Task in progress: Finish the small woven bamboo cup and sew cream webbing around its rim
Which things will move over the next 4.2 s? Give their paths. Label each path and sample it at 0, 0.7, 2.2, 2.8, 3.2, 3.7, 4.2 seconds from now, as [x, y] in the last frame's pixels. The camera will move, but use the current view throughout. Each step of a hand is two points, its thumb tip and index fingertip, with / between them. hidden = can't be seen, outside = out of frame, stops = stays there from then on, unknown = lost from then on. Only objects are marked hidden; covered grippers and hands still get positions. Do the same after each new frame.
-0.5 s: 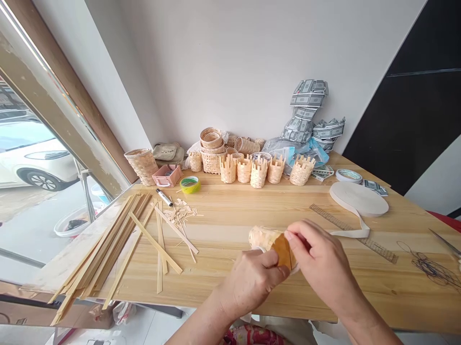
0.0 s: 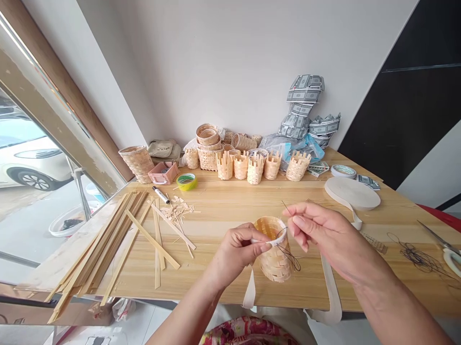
small woven bamboo cup with cream rim: [274, 249] [279, 255] [259, 231] [273, 257] [276, 254] [275, 252] [275, 247]
sewing needle with dark thread: [287, 208] [364, 168] hidden hidden hidden hidden hidden
left hand: [275, 246]/[274, 250] [275, 247]/[275, 250] [258, 258]/[262, 262] [273, 262]/[279, 268] [273, 263]/[283, 269] [274, 260]/[283, 267] [274, 259]/[283, 264]
right hand: [292, 215]/[287, 218] [357, 175]/[363, 177] [288, 246]/[297, 259] [285, 247]/[285, 259] [286, 249]/[290, 264] [282, 247]/[286, 266] [282, 241]/[289, 255]

